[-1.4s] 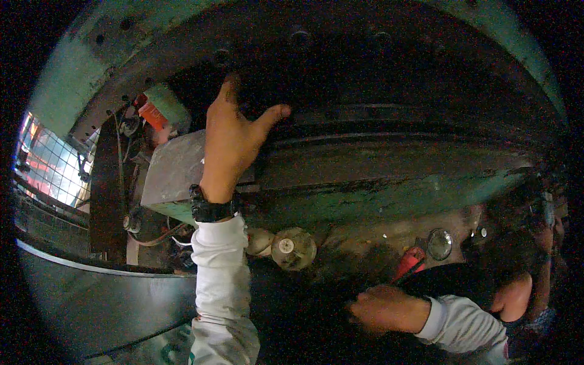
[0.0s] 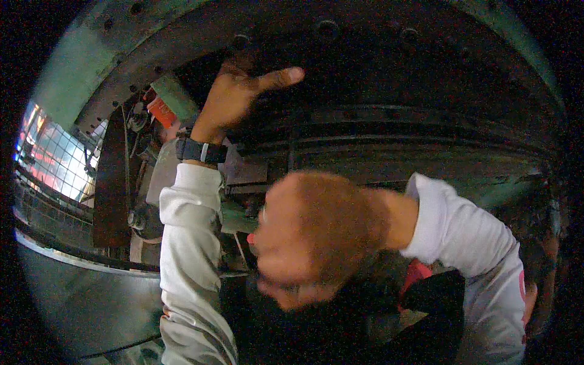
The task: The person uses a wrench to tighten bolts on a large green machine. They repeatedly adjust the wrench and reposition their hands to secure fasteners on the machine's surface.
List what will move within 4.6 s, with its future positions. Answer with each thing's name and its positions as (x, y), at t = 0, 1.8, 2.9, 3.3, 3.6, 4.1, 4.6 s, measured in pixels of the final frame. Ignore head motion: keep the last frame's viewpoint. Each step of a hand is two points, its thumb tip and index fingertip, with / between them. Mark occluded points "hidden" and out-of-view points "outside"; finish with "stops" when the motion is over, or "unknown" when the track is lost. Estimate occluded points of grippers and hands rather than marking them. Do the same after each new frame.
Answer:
right hand: (280, 280)/(306, 260) (369, 265)/(371, 257) (526, 312)/(509, 317) (519, 311)/(514, 302) (484, 330)/(475, 323) (496, 336)/(492, 330) (518, 246)/(505, 242)

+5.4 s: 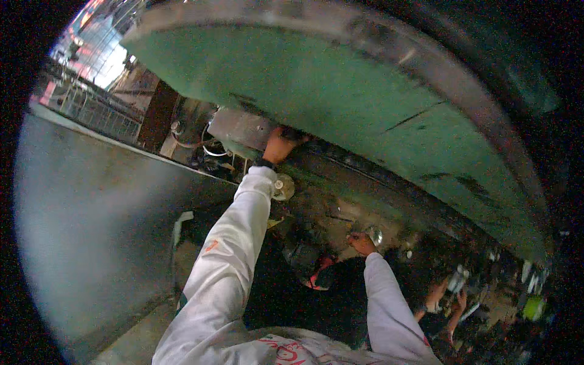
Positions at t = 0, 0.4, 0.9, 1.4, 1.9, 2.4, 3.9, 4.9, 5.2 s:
dark L-shaped hex wrench: (339, 218) hidden hidden hidden (314, 136) (318, 133) (309, 136) (309, 135) (315, 136)
left hand: (303, 140)/(289, 125) (307, 132)/(300, 114) (310, 134)/(300, 110) (310, 133)/(299, 106) (300, 141)/(292, 122) (302, 140)/(296, 127) (286, 138)/(292, 134) (289, 128)/(290, 126) (302, 141)/(292, 122)
right hand: (346, 242)/(346, 234) (331, 222)/(331, 217) (328, 217)/(329, 212) (320, 195)/(321, 187) (320, 155)/(318, 146) (324, 150)/(320, 144) (317, 156)/(318, 148) (315, 153)/(323, 146) (319, 154)/(335, 157)

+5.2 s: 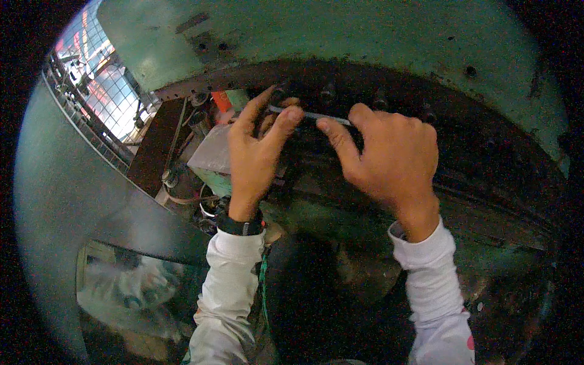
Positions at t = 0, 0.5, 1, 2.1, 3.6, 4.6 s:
dark L-shaped hex wrench: (321, 117) (324, 121) (321, 124) (225, 152) (370, 269) (410, 249)
left hand: (292, 106)/(275, 91) (297, 112)/(277, 86) (303, 125)/(276, 92) (301, 159)/(295, 140) (317, 130)/(310, 106) (326, 128)/(319, 105)
right hand: (329, 123)/(366, 136) (333, 124)/(368, 137) (474, 136)/(417, 118) (229, 140)/(231, 135) (369, 282)/(370, 272) (409, 255)/(414, 237)

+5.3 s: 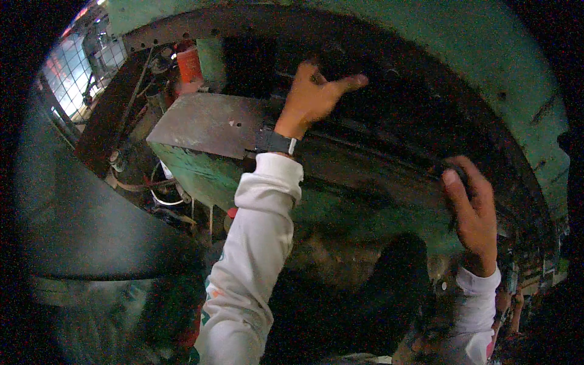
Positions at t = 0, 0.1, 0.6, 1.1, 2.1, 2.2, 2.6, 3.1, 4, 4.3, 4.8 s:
dark L-shaped hex wrench: (453, 187) (451, 150) (391, 49) (354, 69) (379, 69) (383, 71) (372, 77) (395, 34) (405, 35) (416, 42) (426, 75)
left hand: (361, 83)/(343, 70) (356, 84)/(340, 70) (360, 82)/(355, 61) (352, 77)/(345, 63) (368, 80)/(360, 62) (367, 80)/(359, 61) (360, 84)/(354, 66) (369, 79)/(363, 58) (381, 76)/(369, 60) (383, 70)/(372, 52) (383, 74)/(381, 61)
right hand: (444, 172)/(444, 161) (427, 145)/(434, 129) (355, 72)/(359, 51) (333, 72)/(349, 68) (369, 69)/(347, 40) (374, 70)/(355, 42) (360, 82)/(364, 59) (365, 71)/(353, 47) (437, 40)/(477, 30) (459, 59)/(483, 41) (462, 99)/(478, 97)

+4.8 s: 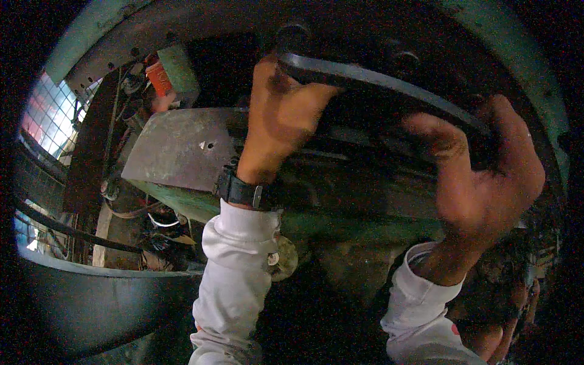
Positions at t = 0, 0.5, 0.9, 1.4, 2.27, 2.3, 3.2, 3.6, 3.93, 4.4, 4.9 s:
dark L-shaped hex wrench: (383, 82) (374, 89) (375, 45) (424, 237) (456, 255) (457, 255) (453, 254) stops
left hand: (338, 84)/(336, 67) (344, 80)/(338, 64) (343, 87)/(334, 58) (330, 78)/(299, 52) (218, 90)/(216, 100) (219, 91)/(216, 101) (221, 90)/(214, 101) (221, 92)/(214, 100) (222, 92)/(215, 101) (276, 83)/(237, 60) (317, 98)/(277, 60)
right hand: (432, 109)/(453, 100) (414, 119)/(445, 133) (435, 110)/(431, 87) (439, 255)/(446, 237) (447, 265)/(447, 262) (448, 265)/(447, 263) (444, 266)/(445, 262) stops

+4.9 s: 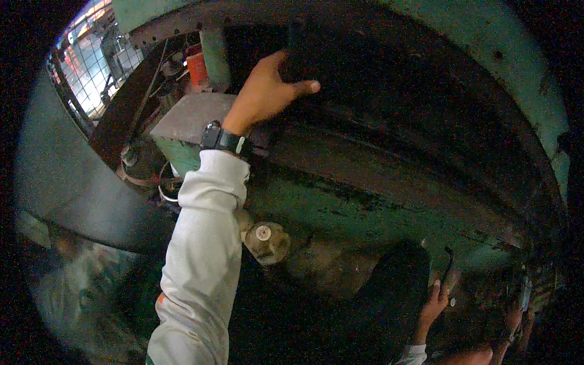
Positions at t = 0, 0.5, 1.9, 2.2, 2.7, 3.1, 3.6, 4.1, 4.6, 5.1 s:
dark L-shaped hex wrench: (446, 272) (447, 276) (422, 283) (416, 287) (417, 289) (419, 286) (416, 288) (355, 265) (415, 137) (414, 122)
left hand: (316, 87)/(289, 56) (325, 85)/(302, 58) (254, 90)/(250, 94) (262, 89)/(255, 88) (256, 94)/(250, 91) (280, 96)/(271, 86) (301, 100)/(280, 79) (346, 141)/(335, 109) (372, 128)/(358, 100) (380, 120)/(367, 98)
right hand: (436, 282)/(437, 281) (439, 287)/(436, 289) (415, 291)/(423, 287) (409, 296)/(420, 292) (409, 300)/(420, 296) (412, 298)/(422, 293) (402, 293)/(411, 281) (354, 234)/(346, 236) (401, 132)/(418, 131) (404, 112)/(398, 126)

